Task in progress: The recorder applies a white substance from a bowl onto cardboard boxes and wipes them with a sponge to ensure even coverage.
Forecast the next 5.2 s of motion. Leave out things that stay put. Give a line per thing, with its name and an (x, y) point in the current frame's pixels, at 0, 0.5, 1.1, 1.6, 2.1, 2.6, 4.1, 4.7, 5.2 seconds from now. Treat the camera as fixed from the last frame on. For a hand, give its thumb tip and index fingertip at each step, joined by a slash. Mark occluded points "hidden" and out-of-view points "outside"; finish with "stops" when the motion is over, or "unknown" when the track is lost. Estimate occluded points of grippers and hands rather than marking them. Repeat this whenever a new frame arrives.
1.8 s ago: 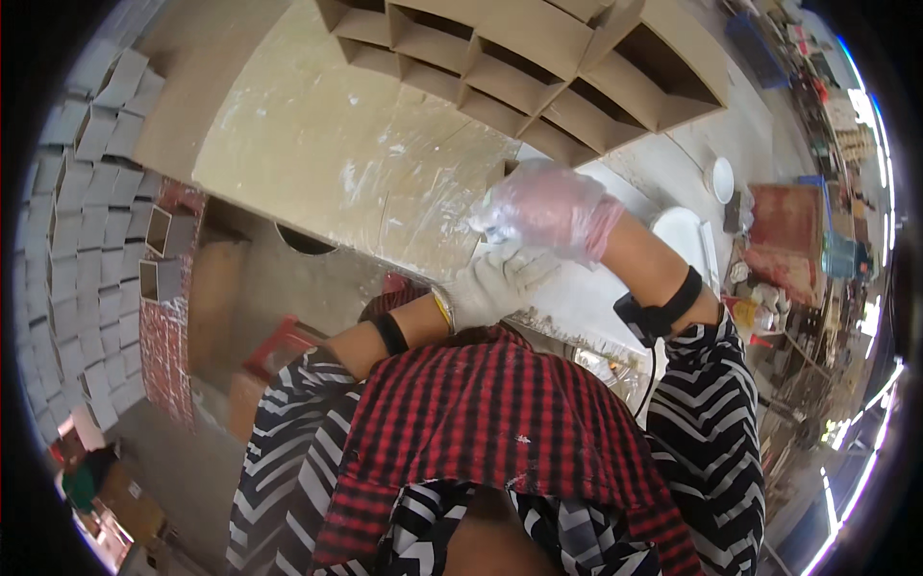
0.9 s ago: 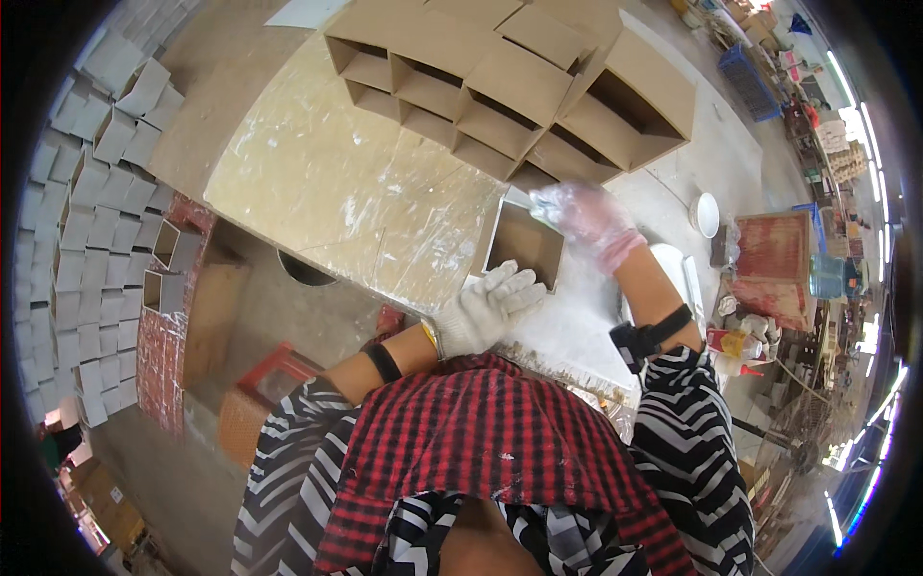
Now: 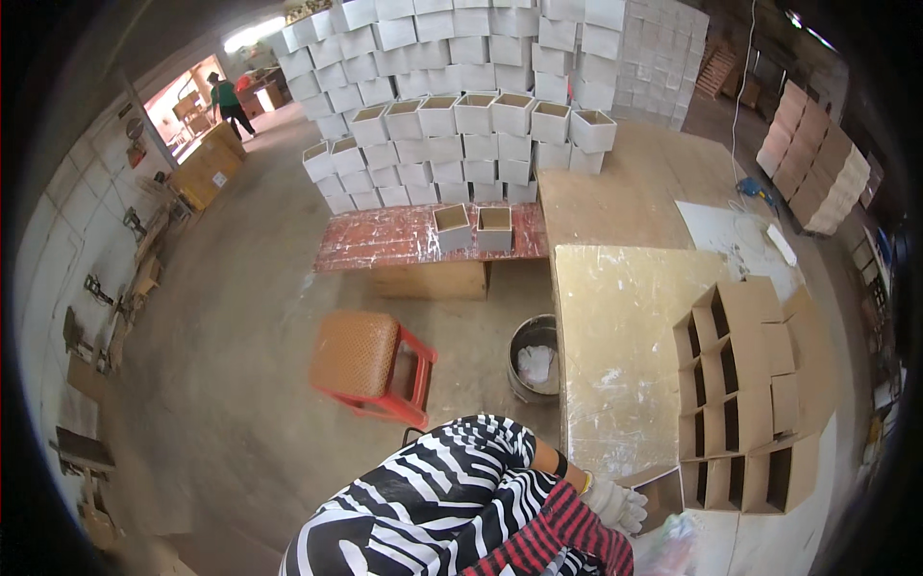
small open cardboard box: (653, 497) (652, 502) (650, 482) (679, 447) (704, 424) (697, 447) (656, 513) (645, 502) (677, 494)
green sponge: (672, 531) (682, 574) (643, 575) (679, 527) (709, 472) (701, 490) (725, 491) (695, 482) (670, 490)
left hand: (614, 537)/(625, 532) (632, 519)/(644, 515) (621, 494)/(621, 487) (675, 433)/(686, 443) (703, 404)/(720, 428) (702, 419)/(716, 447) (678, 492)/(675, 511) (664, 493)/(672, 508) (694, 475)/(693, 497)
right hand: (680, 493)/(683, 490) (668, 505)/(676, 497) (640, 559)/(657, 547) (678, 530)/(714, 518) (686, 467)/(710, 451) (686, 500)/(706, 484) (697, 505)/(728, 475) (673, 497)/(698, 468) (667, 521)/(691, 485)

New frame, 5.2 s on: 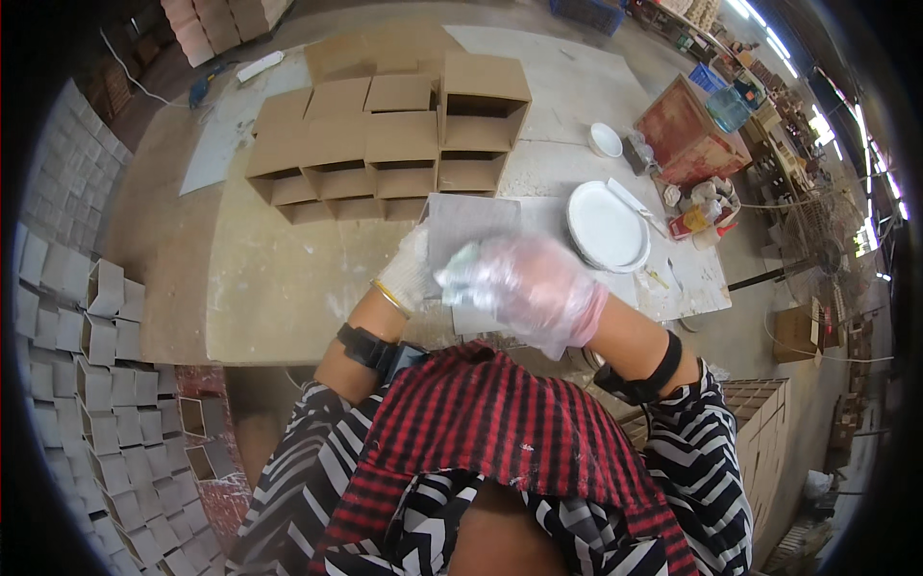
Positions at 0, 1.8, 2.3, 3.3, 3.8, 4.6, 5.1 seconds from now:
small open cardboard box: (472, 238) (460, 231) (457, 203) (441, 207) (441, 207) (471, 246) hidden
green sponge: (463, 268) (472, 265) (463, 236) (513, 185) (477, 216) (584, 178) (610, 237)
left hand: (452, 220)/(479, 216) (431, 202)/(453, 198) (406, 187)/(449, 181) (390, 192)/(434, 172) (397, 180)/(441, 174) (435, 230)/(455, 228) unknown
right hand: (503, 264)/(460, 242) (482, 285)/(459, 274) (483, 260)/(465, 236) (494, 200)/(483, 178) (490, 248)/(468, 226) (581, 179)/(574, 166) (604, 236)/(606, 234)

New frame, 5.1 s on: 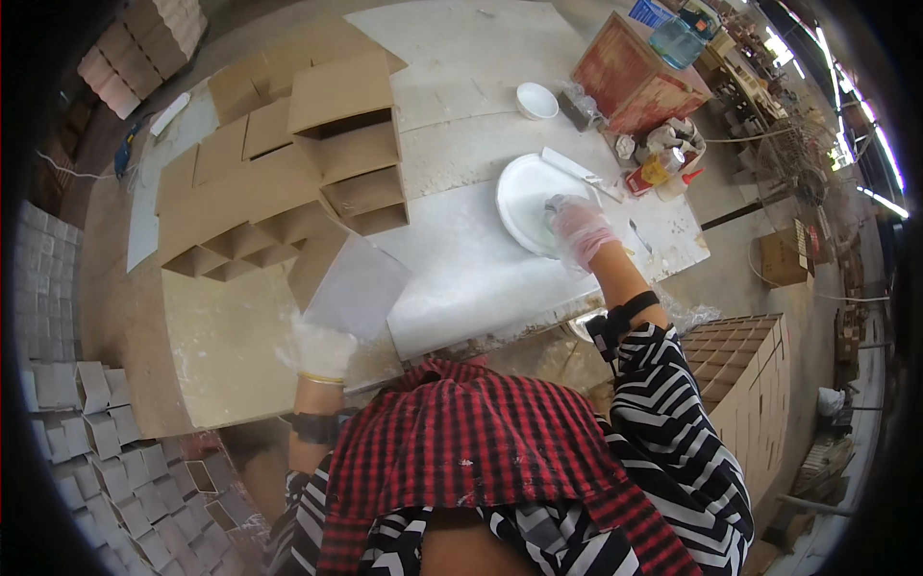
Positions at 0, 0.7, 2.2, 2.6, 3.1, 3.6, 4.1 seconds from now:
small open cardboard box: hidden hidden (380, 241) (365, 252) (367, 245) (354, 253) (371, 269)
green sponge: (555, 215) (589, 227) (415, 272) (380, 300) (340, 303) (320, 305) (365, 250)
right hand: (549, 215)/(552, 211) (581, 225)/(585, 214) (432, 279)/(396, 260) (406, 298)/(353, 291) (372, 305)/(330, 300) (349, 333)/(308, 329) (381, 287)/(347, 271)

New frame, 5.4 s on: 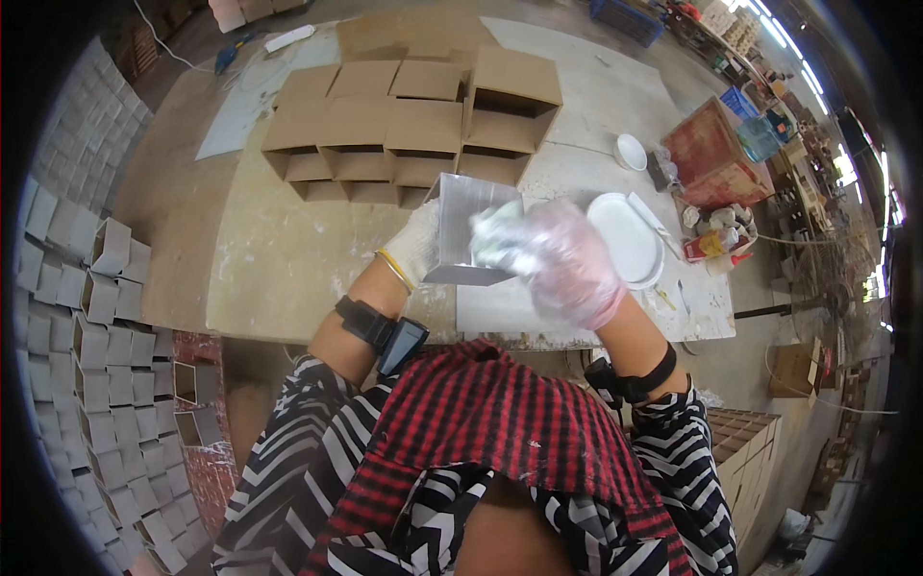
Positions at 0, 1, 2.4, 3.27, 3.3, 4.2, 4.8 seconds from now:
small open cardboard box: (470, 228) (469, 233) (463, 214) (446, 194) (447, 191) (460, 207) (481, 228)
green sponge: (498, 236) (510, 204) (541, 213) (446, 248) (434, 270) (474, 234) (489, 150)
left hand: (460, 194)/(485, 202) (439, 178)/(478, 186) (427, 205)/(458, 196) (469, 250)/(464, 214) (469, 248)/(464, 211) (426, 195)/(464, 187) (447, 197)/(476, 198)
right hand: (503, 271)/(479, 245) (519, 239)/(486, 207) (535, 200)/(532, 166) (487, 238)/(457, 220) (483, 239)/(451, 219) (501, 252)/(469, 235) (477, 194)/(455, 161)

